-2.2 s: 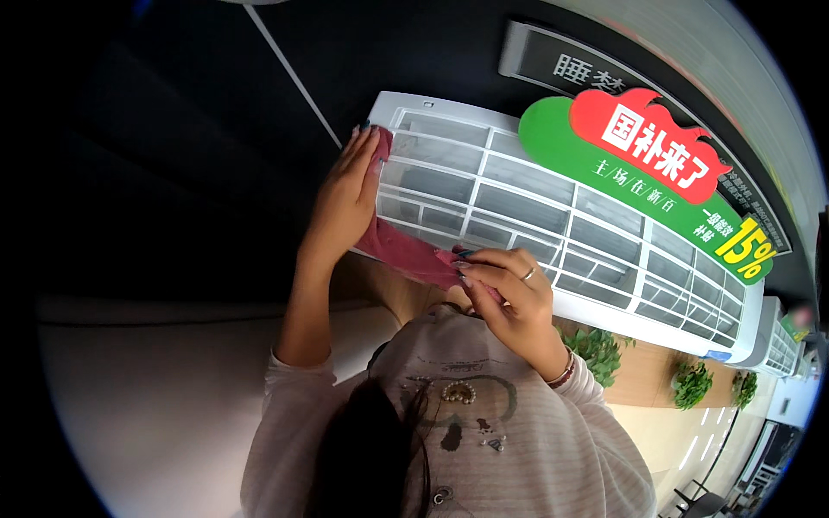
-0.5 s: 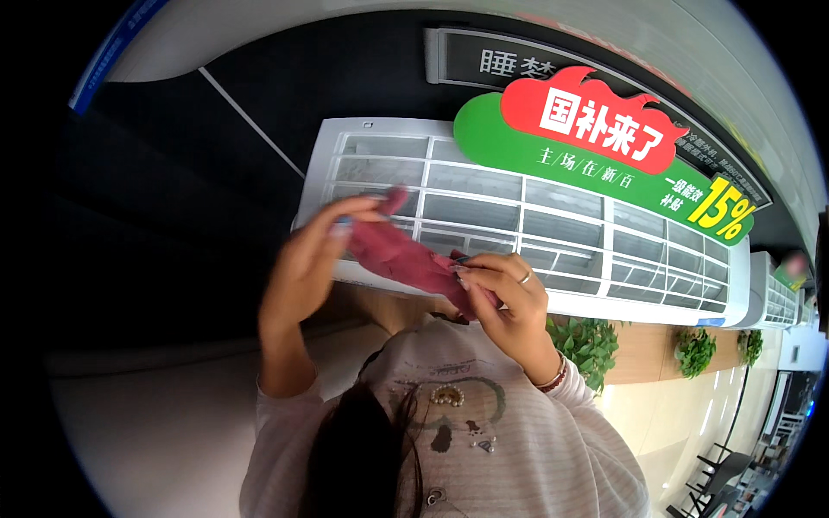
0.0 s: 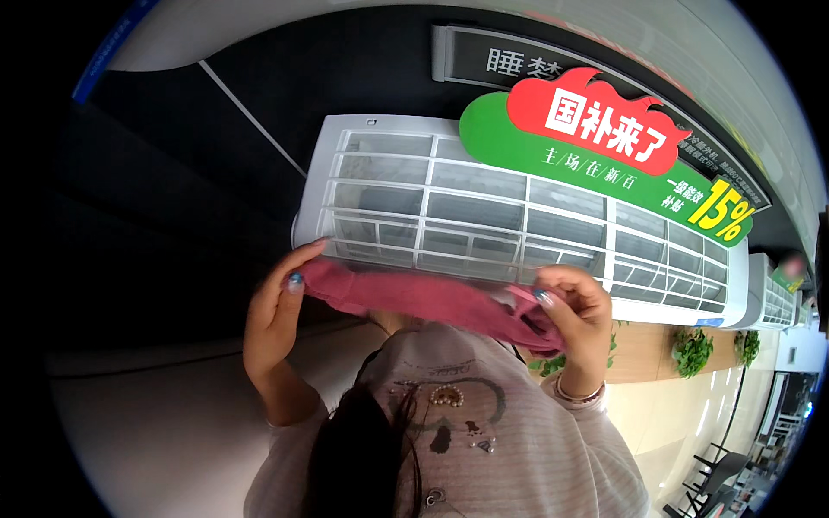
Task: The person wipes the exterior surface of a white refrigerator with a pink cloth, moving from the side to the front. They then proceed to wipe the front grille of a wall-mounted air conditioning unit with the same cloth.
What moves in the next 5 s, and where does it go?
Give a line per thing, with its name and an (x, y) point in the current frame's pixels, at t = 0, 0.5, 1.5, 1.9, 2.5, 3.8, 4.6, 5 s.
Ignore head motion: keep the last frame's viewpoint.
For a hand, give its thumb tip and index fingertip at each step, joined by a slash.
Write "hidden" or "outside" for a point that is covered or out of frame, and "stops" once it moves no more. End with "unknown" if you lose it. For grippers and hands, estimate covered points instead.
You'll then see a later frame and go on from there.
pink cloth: (431, 299) (398, 300) (399, 324) (427, 315) (465, 314) (503, 303) (490, 300) (489, 298)
left hand: (291, 276)/(307, 246) (241, 285)/(249, 231) (242, 262)/(244, 224) (270, 288)/(250, 262) (403, 302)/(378, 311) (481, 311)/(496, 307) (473, 311)/(484, 301) (478, 309)/(485, 295)
right hand: (538, 303)/(542, 267) (542, 338)/(536, 307) (536, 303)/(512, 304) (568, 325)/(555, 302) (519, 327)/(528, 314) (496, 326)/(501, 313) (486, 330)/(487, 309) (485, 332)/(490, 307)

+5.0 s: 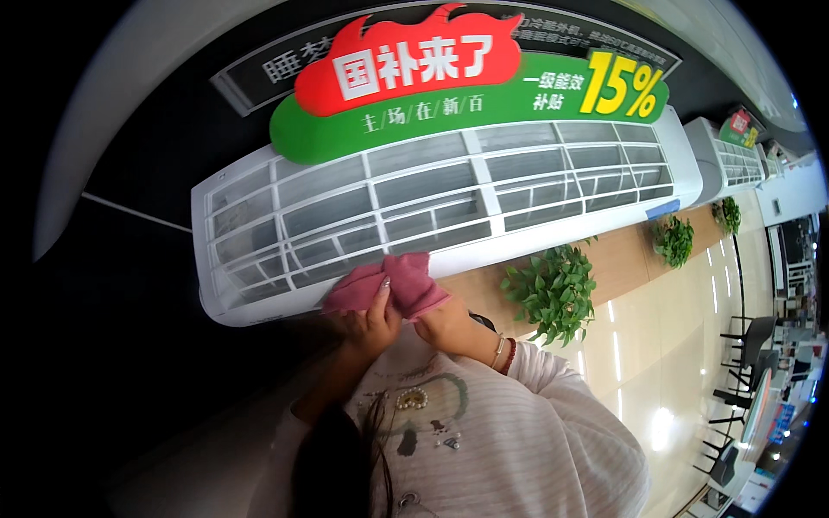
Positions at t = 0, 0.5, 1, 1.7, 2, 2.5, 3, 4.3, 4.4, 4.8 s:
pink cloth: (395, 282) (465, 253) (458, 253) (379, 261) (413, 245) (472, 236) (466, 223) (462, 231) (462, 225) (456, 214)
left hand: (392, 296)/(388, 282) (477, 279)/(474, 251) (454, 282)/(445, 254) (406, 292)/(367, 264) (438, 280)/(416, 245) (487, 268)/(487, 229) (480, 267)/(478, 220) (448, 271)/(452, 231) (458, 269)/(456, 224) (459, 267)/(440, 219)
right hand: (408, 316)/(395, 291) (480, 286)/(482, 261) (462, 287)/(459, 270) (397, 306)/(393, 297) (432, 293)/(434, 284) (484, 282)/(488, 272) (489, 257)/(488, 243) (465, 275)/(473, 263) (467, 266)/(474, 255) (454, 262)/(457, 242)

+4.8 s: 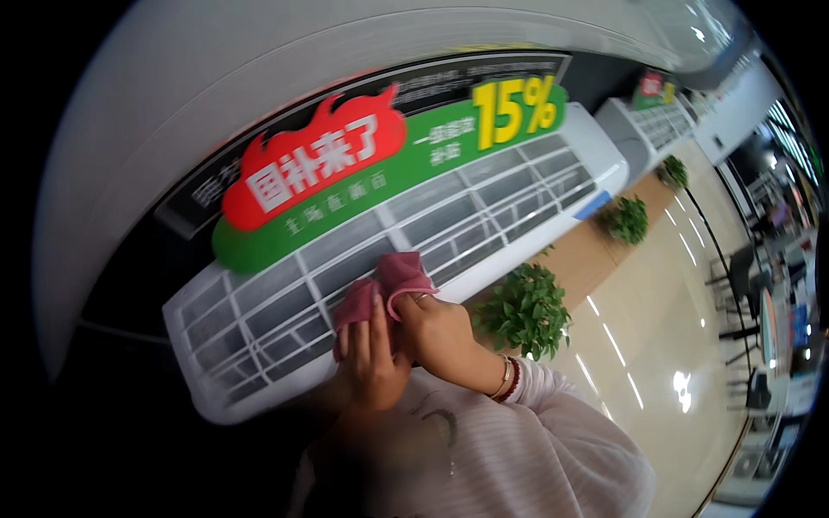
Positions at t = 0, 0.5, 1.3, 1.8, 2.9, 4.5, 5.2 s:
pink cloth: (389, 285) (336, 339) (381, 293) (383, 298) (375, 271) (375, 299) (340, 372)
left hand: (405, 329)/(373, 295) (365, 373)/(323, 351) (369, 300)/(323, 262) (365, 309)/(326, 274) (361, 281)/(322, 243) (364, 313)/(334, 276) (332, 423)/(292, 430)
right hand: (401, 326)/(398, 308) (367, 375)/(355, 364) (416, 298)/(415, 287) (427, 302)/(422, 290) (403, 259)/(401, 249) (422, 297)/(414, 289) (409, 337)/(377, 323)

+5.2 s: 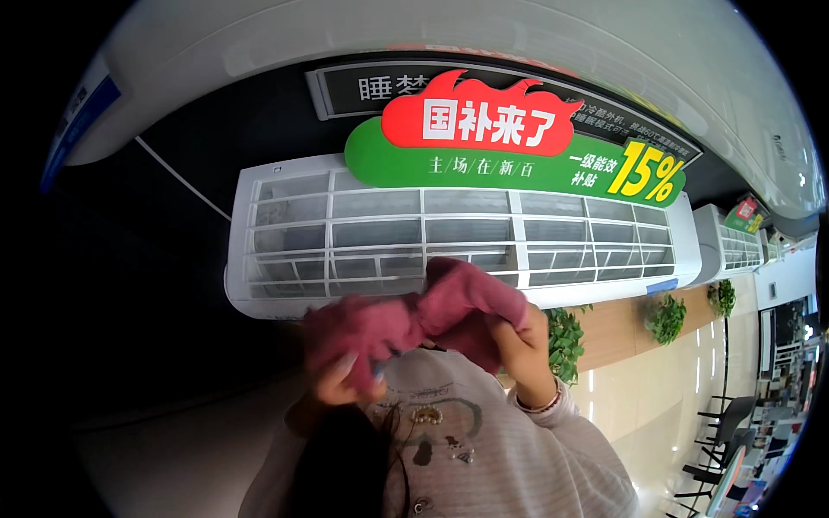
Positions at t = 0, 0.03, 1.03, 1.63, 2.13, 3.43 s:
pink cloth: (421, 317) (418, 321) (445, 291) (413, 310) stops
left hand: (382, 362)/(351, 352) (380, 366)/(351, 359) (441, 308)/(449, 295) (390, 304)/(389, 295) (388, 303)/(388, 293) (388, 309)/(389, 300)
right hand: (492, 317)/(474, 290) (497, 319)/(481, 292) (477, 306)/(487, 265) (449, 297)/(458, 266) (453, 294)/(449, 263) (448, 288)/(448, 259)

